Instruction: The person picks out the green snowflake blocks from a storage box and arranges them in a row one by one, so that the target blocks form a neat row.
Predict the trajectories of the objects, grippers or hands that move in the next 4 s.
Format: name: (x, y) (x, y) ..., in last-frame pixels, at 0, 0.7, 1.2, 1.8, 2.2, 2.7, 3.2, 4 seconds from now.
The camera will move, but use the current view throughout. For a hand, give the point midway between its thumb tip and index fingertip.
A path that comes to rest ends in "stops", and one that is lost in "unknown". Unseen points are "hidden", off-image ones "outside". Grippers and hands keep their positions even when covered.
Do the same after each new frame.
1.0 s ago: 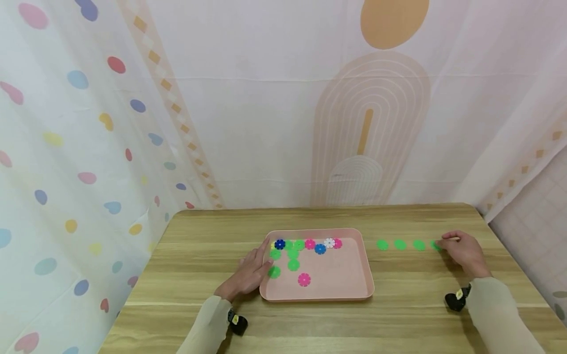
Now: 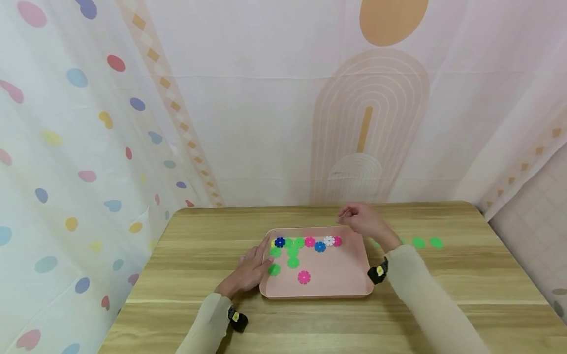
green snowflake block: (299, 243) (299, 243) (301, 246) (302, 250) (301, 251) (308, 249) (327, 239) (377, 228)
right hand: (325, 219) (286, 242) (287, 246) (290, 250) (290, 250) (295, 244) (314, 235) (365, 225)

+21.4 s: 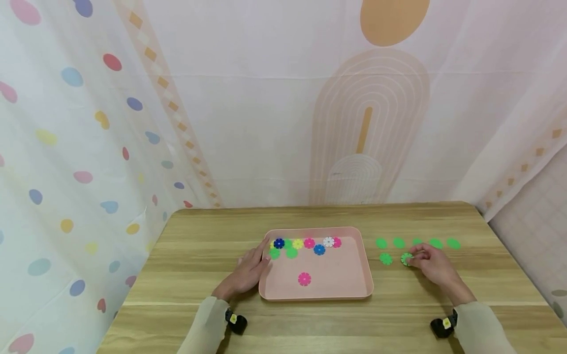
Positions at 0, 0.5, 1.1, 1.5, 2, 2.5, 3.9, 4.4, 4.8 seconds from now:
right hand: (393, 256) (390, 256) (390, 256) (381, 247) (339, 238) (302, 241) (279, 258) stops

